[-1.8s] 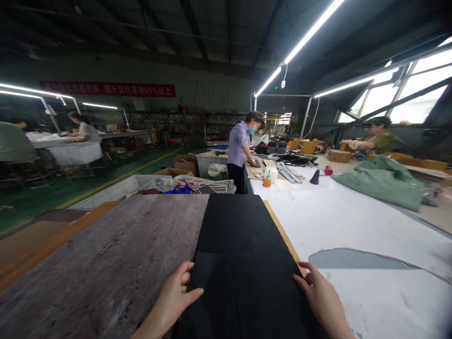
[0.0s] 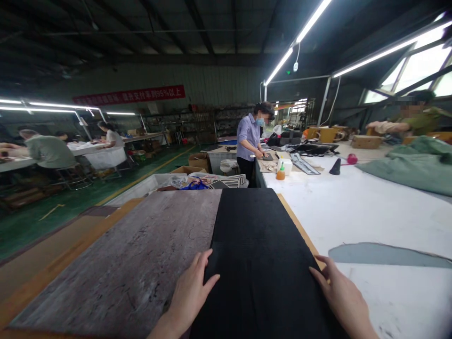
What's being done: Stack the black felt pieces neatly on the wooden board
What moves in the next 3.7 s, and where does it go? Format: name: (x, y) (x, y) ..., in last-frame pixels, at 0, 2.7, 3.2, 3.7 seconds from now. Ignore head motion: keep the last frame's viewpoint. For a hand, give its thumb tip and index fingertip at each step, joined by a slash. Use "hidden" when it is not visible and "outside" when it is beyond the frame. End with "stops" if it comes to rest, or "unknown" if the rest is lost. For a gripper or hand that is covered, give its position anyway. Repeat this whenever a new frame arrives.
black felt stack: (263, 292) hidden (276, 317) (276, 317)

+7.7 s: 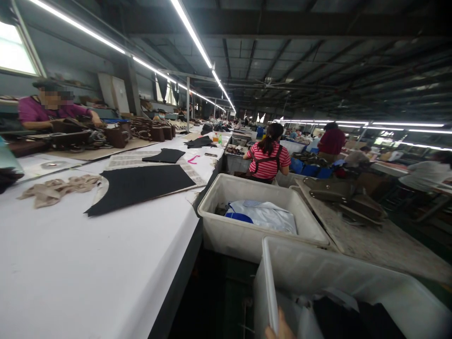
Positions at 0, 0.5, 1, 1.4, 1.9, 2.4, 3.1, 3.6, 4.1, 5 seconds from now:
white folded sheet: (297, 318) (297, 318) (297, 318) (262, 310) (259, 312) (255, 315) (255, 315) (270, 326) (260, 319) (260, 319)

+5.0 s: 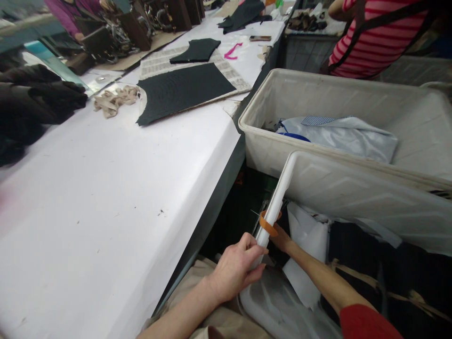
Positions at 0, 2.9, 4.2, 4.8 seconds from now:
black felt stack: (278, 245) hidden hidden outside
left hand: (260, 267)/(268, 253) outside/(87, 319) (67, 320)/(78, 303) (31, 329)/(62, 324)
right hand: (260, 234)/(258, 227) outside/(7, 159) (39, 294)/(26, 300) (25, 298)/(30, 292)

